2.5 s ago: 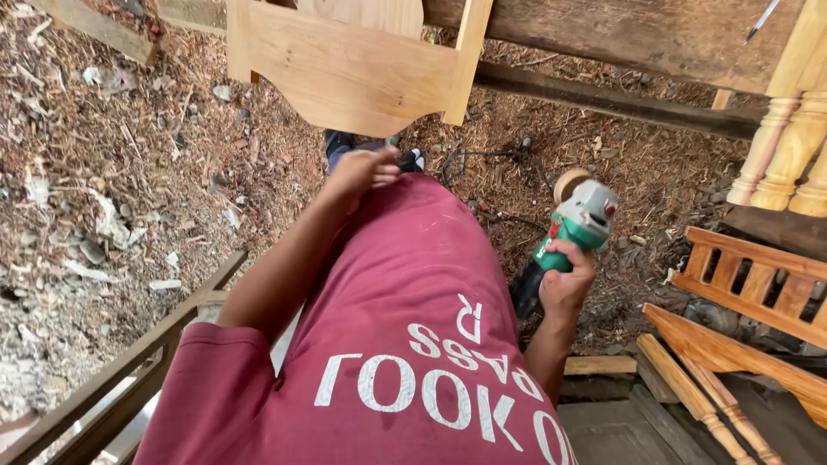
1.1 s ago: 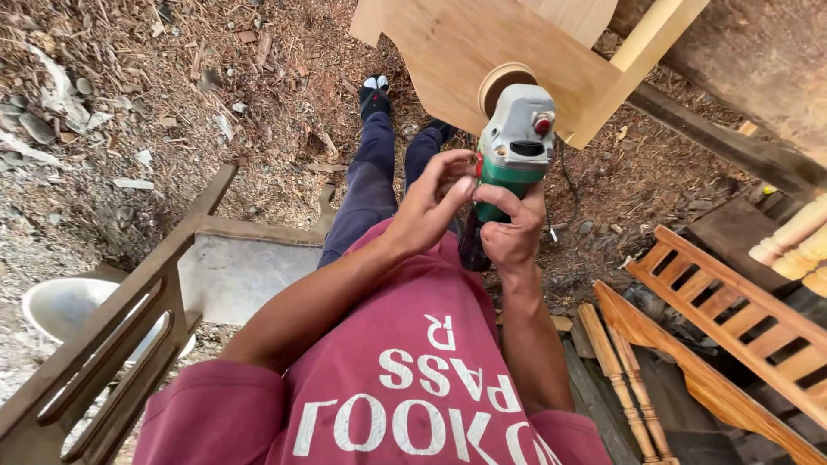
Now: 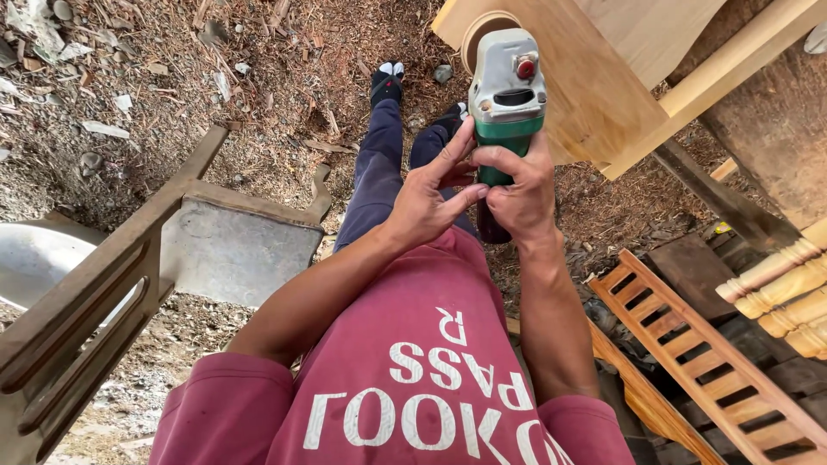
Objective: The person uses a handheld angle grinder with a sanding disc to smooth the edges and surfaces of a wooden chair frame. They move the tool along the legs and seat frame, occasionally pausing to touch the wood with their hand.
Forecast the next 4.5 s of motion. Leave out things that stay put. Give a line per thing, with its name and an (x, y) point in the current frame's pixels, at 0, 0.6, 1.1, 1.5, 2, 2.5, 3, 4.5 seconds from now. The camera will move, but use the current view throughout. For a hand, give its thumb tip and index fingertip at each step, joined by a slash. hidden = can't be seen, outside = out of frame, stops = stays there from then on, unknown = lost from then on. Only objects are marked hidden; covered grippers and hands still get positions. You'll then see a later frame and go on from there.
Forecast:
green and silver angle grinder: (507, 123) (515, 133) (523, 147) (533, 158) (547, 172) (558, 184) (568, 193) (596, 211)
left hand: (486, 187)/(467, 120) (493, 194)/(481, 128) (500, 204)/(491, 141) (506, 213)/(504, 152) (521, 221)/(524, 162) (527, 231)/(535, 175) (537, 237)/(548, 181) (562, 248)/(583, 197)
right hand: (496, 179)/(469, 159) (503, 185)/(476, 166) (506, 194)/(485, 178) (513, 202)/(496, 186) (521, 213)/(509, 197) (529, 223)/(521, 205) (538, 229)/(533, 211) (555, 236)/(559, 224)

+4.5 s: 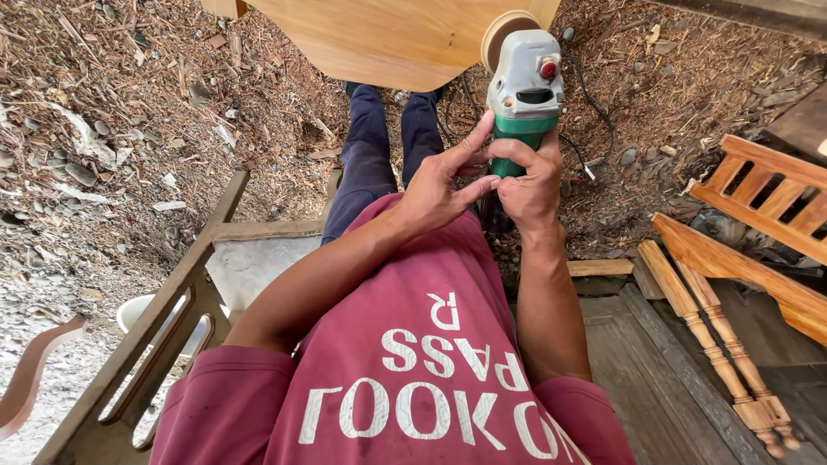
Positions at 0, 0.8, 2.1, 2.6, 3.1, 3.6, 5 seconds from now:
green and silver angle grinder: (523, 121) (494, 132) (390, 124) (418, 134) (441, 140) (471, 144) (363, 42)
left hand: (498, 180)/(489, 113) (470, 192)/(460, 126) (395, 186)/(353, 131) (414, 193)/(379, 139) (435, 199)/(406, 143) (460, 201)/(438, 144) (366, 124)/(307, 38)
right hand: (501, 167)/(485, 154) (480, 184)/(461, 168) (409, 173)/(372, 169) (429, 182)/(395, 176) (447, 187)/(415, 181) (470, 189)/(441, 181) (387, 115)/(342, 104)

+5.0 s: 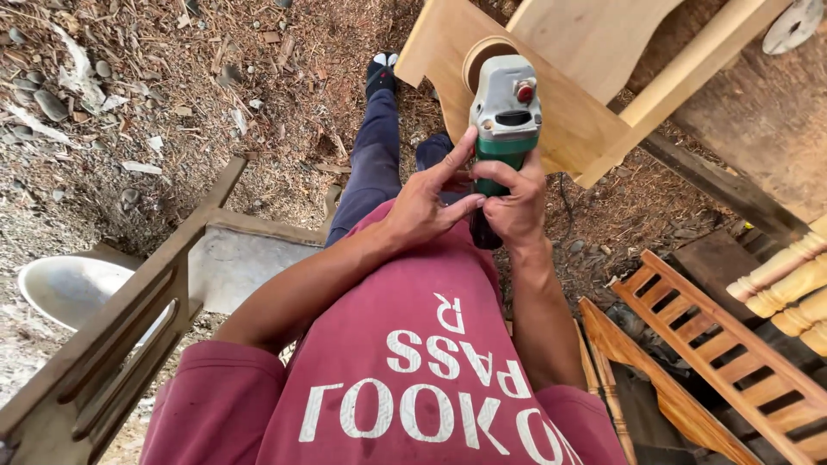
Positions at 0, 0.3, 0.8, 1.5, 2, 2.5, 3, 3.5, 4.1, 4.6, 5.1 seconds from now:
green and silver angle grinder: (504, 139) (494, 116) (494, 114) (516, 134) (535, 151) (554, 164) (567, 175) (585, 184) (600, 192) (609, 196) (619, 201)
left hand: (482, 196)/(474, 126) (474, 176)/(459, 101) (476, 176)/(457, 102) (495, 190)/(485, 122) (512, 204)/(507, 140) (529, 213)/(532, 150) (538, 221)/(546, 161) (553, 227)/(566, 168) (568, 234)/(585, 177) (575, 237)/(595, 181) (585, 240)/(610, 185)
right hand: (487, 189)/(467, 174) (481, 171)/(457, 152) (484, 168)/(460, 150) (502, 184)/(482, 169) (516, 197)/(500, 182) (529, 207)/(517, 190) (538, 215)/(529, 198) (547, 219)/(543, 203) (562, 223)/(560, 210) (568, 227)/(568, 214) (572, 231)/(576, 217)

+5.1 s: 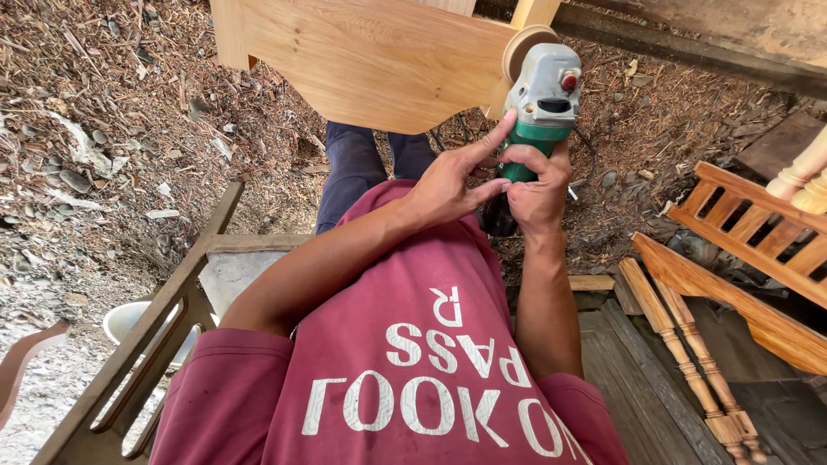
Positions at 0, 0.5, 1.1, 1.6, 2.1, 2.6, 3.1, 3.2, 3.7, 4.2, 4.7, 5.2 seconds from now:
green and silver angle grinder: (540, 127) (492, 139) (475, 135) (496, 141) (515, 144) (532, 147) (496, 163) (481, 161) (472, 158) (502, 166) (533, 170) (595, 190)
left hand: (509, 182)/(512, 112) (468, 196)/(462, 127) (459, 193)/(442, 125) (477, 194)/(466, 127) (489, 197)/(485, 131) (501, 199)/(504, 133) (460, 220)/(466, 157) (452, 220)/(453, 155) (446, 220)/(442, 153) (471, 226)/(477, 160) (492, 203)/(507, 153) (556, 132)/(541, 45)
right hand: (511, 173)/(500, 159) (474, 181)/(458, 172) (467, 181)/(444, 172) (482, 185)/(461, 174) (498, 187)/(478, 175) (509, 192)/(493, 177) (486, 199)/(464, 192) (476, 199)/(453, 193) (468, 200)/(441, 192) (490, 203)/(468, 196) (514, 203)/(499, 196) (577, 226)/(562, 208)

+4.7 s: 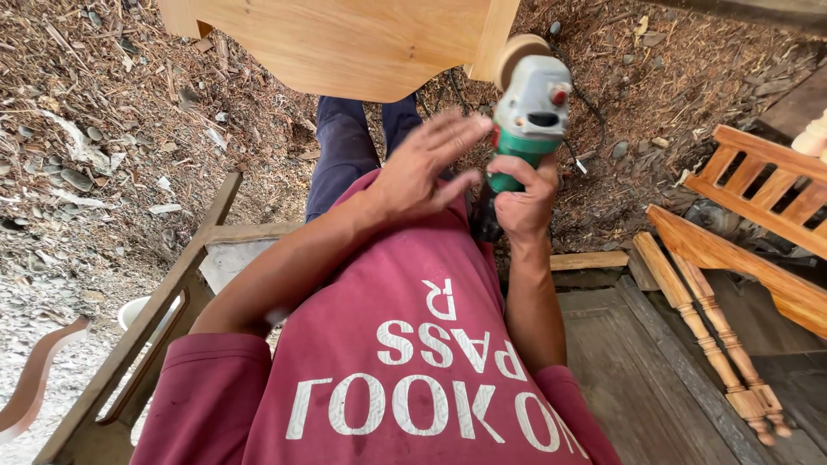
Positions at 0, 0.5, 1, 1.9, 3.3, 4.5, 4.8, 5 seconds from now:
green and silver angle grinder: (526, 138) (594, 156) (633, 122) outside outside outside outside outside
left hand: (480, 176)/(492, 119) (547, 93)/outside outside outside outside outside outside outside
right hand: (508, 177)/(490, 169) (577, 197)/(558, 179) (613, 181)/(596, 156) outside outside outside outside outside

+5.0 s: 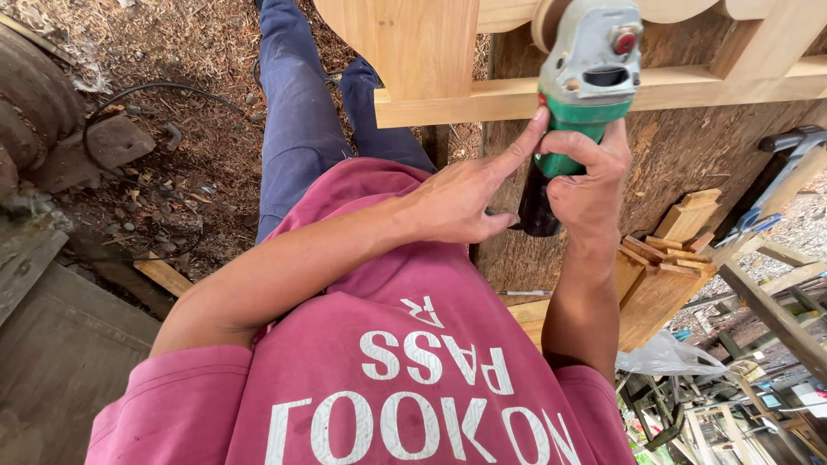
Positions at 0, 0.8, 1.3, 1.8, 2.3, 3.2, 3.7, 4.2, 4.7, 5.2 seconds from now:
green and silver angle grinder: (583, 108) (528, 68) (554, 76) (582, 78) (608, 78) (635, 193) (570, 275) (520, 268) (499, 272) (498, 274)
light wooden chair frame: (465, 45) (465, 45) (465, 45) (465, 45) (465, 45) (465, 45) (465, 45) outside outside hidden
left hand: (509, 214)/(540, 111) (476, 205)/(482, 84) (492, 209)/(507, 85) (509, 205)/(536, 83) (527, 205)/(562, 80) (402, 155)/(415, 89) outside outside outside unknown
right hand: (566, 139)/(536, 153) (533, 137)/(492, 117) (552, 143)/(516, 122) (575, 149)/(540, 123) (593, 143)/(561, 124) (591, 248)/(590, 214) (534, 301)/(544, 281) (479, 292)/(497, 267) (459, 298)/(476, 271) (457, 292)/(479, 267)

